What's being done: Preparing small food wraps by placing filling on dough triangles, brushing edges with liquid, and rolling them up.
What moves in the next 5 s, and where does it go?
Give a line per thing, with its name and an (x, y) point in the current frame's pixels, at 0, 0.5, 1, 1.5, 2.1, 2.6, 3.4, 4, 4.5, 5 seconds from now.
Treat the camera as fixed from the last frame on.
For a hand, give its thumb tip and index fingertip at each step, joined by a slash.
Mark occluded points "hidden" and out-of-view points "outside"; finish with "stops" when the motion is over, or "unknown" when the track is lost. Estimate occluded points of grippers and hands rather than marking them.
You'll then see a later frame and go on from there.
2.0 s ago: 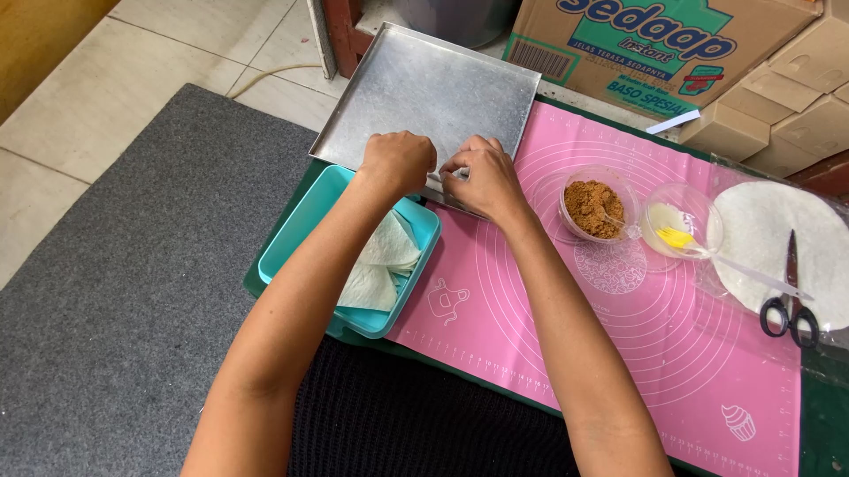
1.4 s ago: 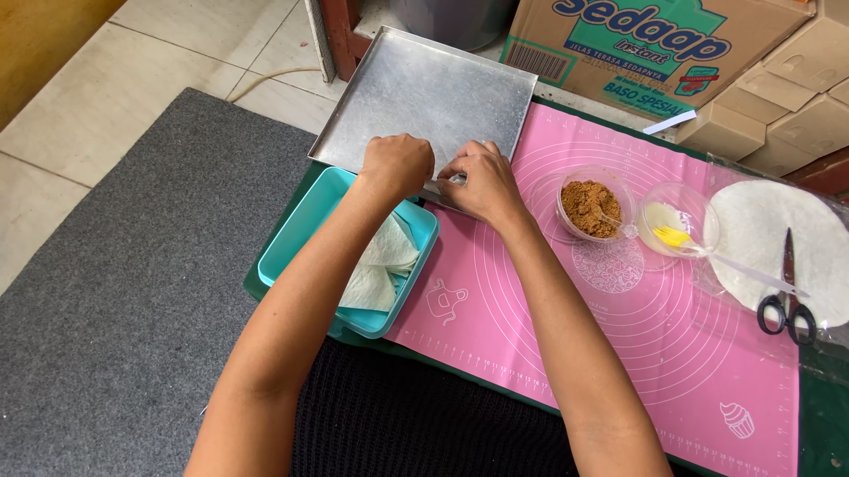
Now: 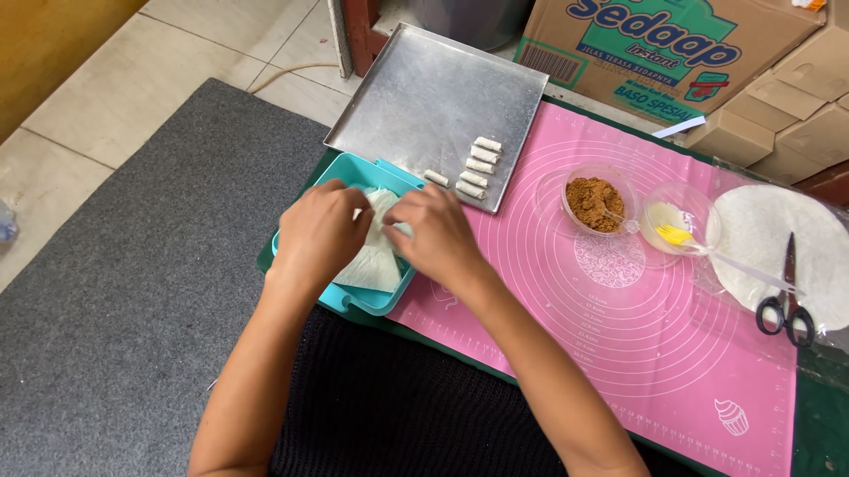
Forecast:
triangular dough wrapper: (371, 252) (365, 239) (516, 241) (612, 278) (590, 302) stops
small clear plastic spoon: (616, 216) (616, 216) (616, 216) (616, 216) (616, 216) (616, 216) (615, 200) (590, 201) (584, 202) (613, 201)
left hand: (364, 214)/(361, 217) (355, 230)/(362, 206) (496, 248)/(503, 233) (585, 285)/(597, 285) (580, 331)/(578, 324) (582, 244)/(573, 214) (568, 203)/(562, 197) stops
right hand: (385, 227)/(383, 223) (381, 234)/(383, 235) (553, 248)/(549, 248) (647, 313)/(650, 304) (626, 328)/(619, 321) (641, 273)/(652, 260) (641, 211)/(639, 214) (614, 209)/(610, 216) (610, 206)/(601, 215) (652, 213)/(642, 221)

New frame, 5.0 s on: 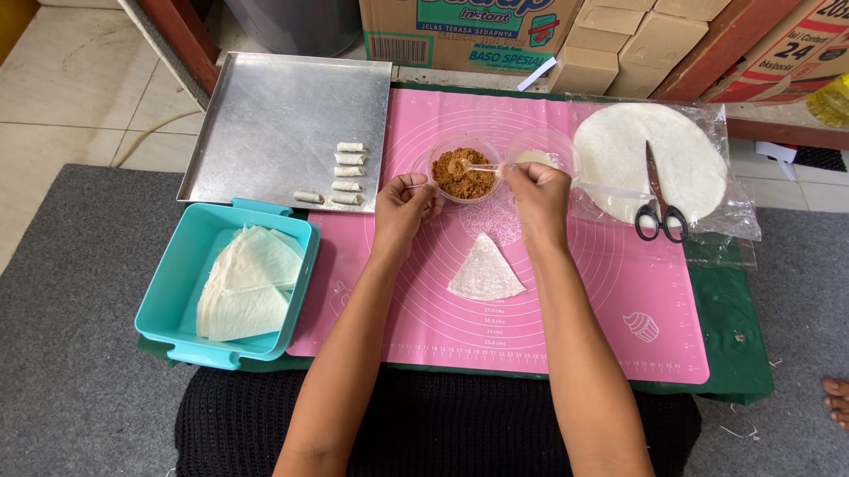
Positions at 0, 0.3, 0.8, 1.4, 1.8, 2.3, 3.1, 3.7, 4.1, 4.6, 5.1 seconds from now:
small clear plastic spoon: (478, 167) (507, 197) (515, 273) (514, 278) (513, 279) (508, 286) (505, 290) (518, 202) (474, 180) (480, 188) (461, 188)
clear bowl of brown filling: (466, 171) (466, 171) (466, 171) (466, 171) (466, 171) (466, 171) (466, 171) (466, 171) (466, 171) (463, 172) (445, 172)
left hand: (434, 182)/(427, 182) (425, 176)/(414, 193) (449, 283)/(449, 276) (456, 294)/(454, 283) stops
right hand: (503, 169)/(497, 180) (541, 200)/(539, 212) (540, 270)/(533, 273) (539, 281)/(533, 286) (537, 285)/(533, 290) (533, 296)/(530, 292) (531, 306)/(526, 301) (551, 217)/(543, 217) (480, 187)/(479, 192) (499, 189)/(492, 208) (488, 192)/(485, 208)

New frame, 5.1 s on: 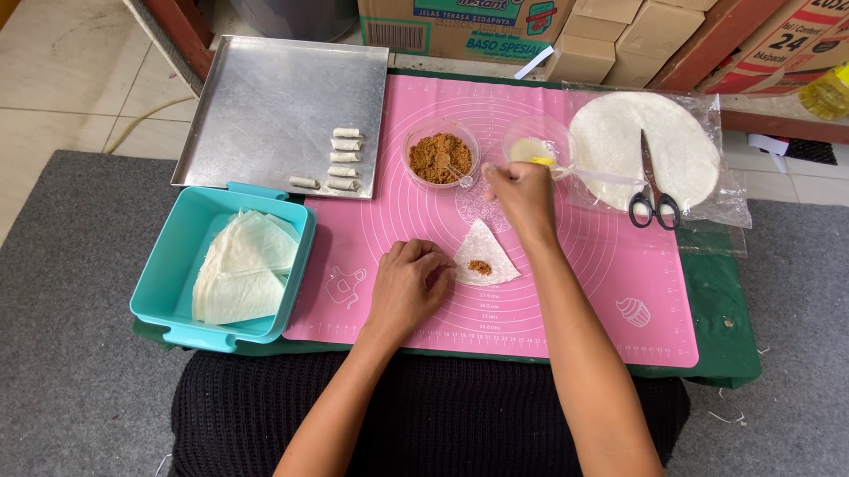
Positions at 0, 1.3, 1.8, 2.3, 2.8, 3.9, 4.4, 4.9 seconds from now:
yellow pastry brush with clear handle: (580, 172) (589, 163) (611, 173) (639, 167) (616, 168) (538, 211) stops
left hand: (448, 275)/(447, 268) (515, 175)/(519, 177) (508, 173)/(511, 179) (508, 173)/(511, 178) (512, 183)/(516, 174) (455, 260)/(457, 250) stops
right hand: (484, 175)/(480, 191) (595, 165)/(604, 153) (625, 170)/(626, 164) (659, 160)/(655, 155) (663, 170)/(657, 160) (569, 196)/(570, 196) (565, 194)/(565, 195) (562, 194)/(563, 190)

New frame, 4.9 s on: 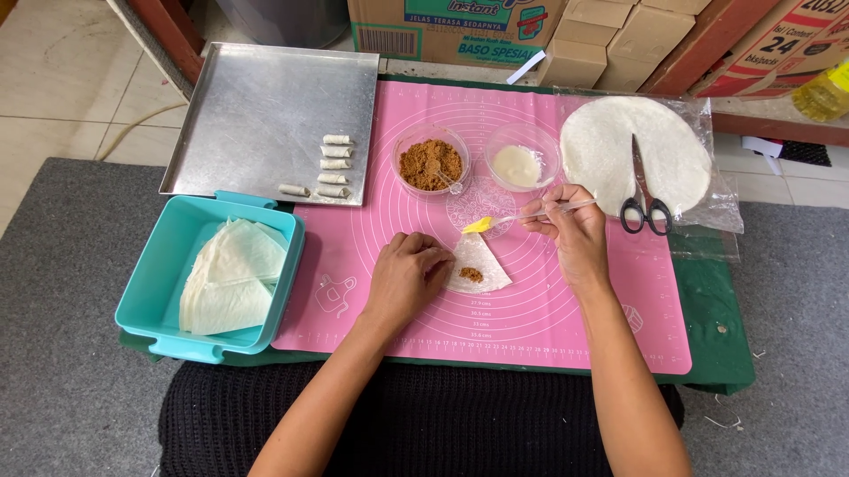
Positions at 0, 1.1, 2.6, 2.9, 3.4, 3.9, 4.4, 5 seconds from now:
yellow pastry brush with clear handle: (527, 216) (538, 213) (541, 211) (544, 218) (533, 223) (533, 223) (533, 219) (540, 220)
right hand: (551, 202)/(553, 198) (565, 201)/(566, 194) (568, 199)/(569, 192) (576, 209)/(569, 202) (559, 216)/(555, 212) (558, 215)/(554, 213) (557, 210)/(553, 209) (568, 211)/(563, 209)

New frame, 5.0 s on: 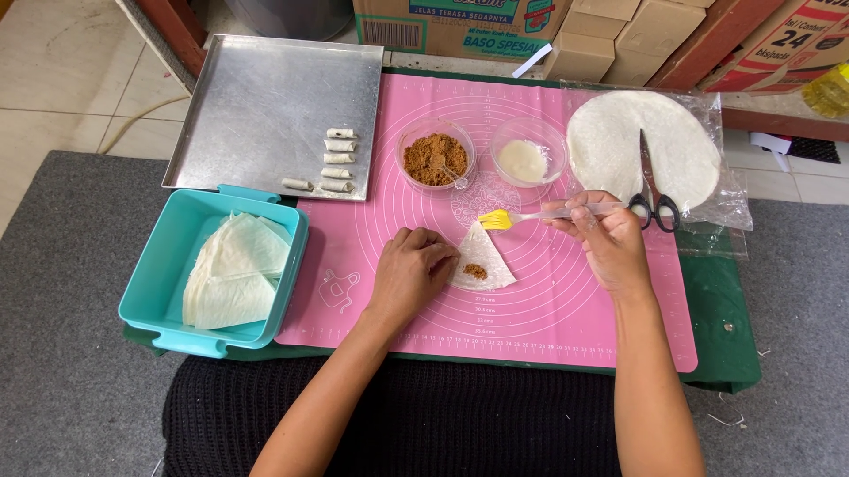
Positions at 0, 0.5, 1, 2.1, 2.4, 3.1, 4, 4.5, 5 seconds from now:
yellow pastry brush with clear handle: (547, 215) (591, 178) (580, 178) stops
left hand: (449, 263)/(451, 255) (450, 263)/(452, 256) (450, 263)/(452, 255) (446, 262)/(444, 251) (444, 286)/(441, 269) (444, 279)/(449, 272) (472, 278)/(479, 270) (471, 276)/(481, 260) (462, 278)/(472, 268)
right hand: (575, 206)/(570, 204) (625, 176)/(632, 175) (586, 178)/(617, 159) (532, 256)/(538, 247) (485, 296)/(477, 292) (492, 283)/(488, 279) (484, 295)/(479, 289) stops

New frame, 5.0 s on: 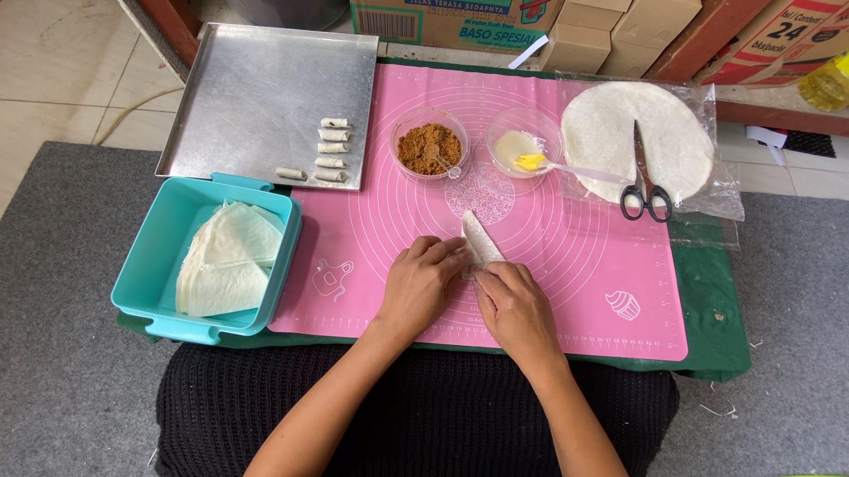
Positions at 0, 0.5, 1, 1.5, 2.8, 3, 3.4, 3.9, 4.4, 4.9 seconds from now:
right hand: (480, 285)/(474, 278) (482, 285)/(474, 278) (481, 286)/(474, 279) (502, 272)/(512, 270) (482, 274)/(475, 271) (483, 276)/(476, 273) (483, 264)/(477, 250) (485, 265)/(479, 243) (486, 263)/(477, 245) (485, 261)/(473, 249)

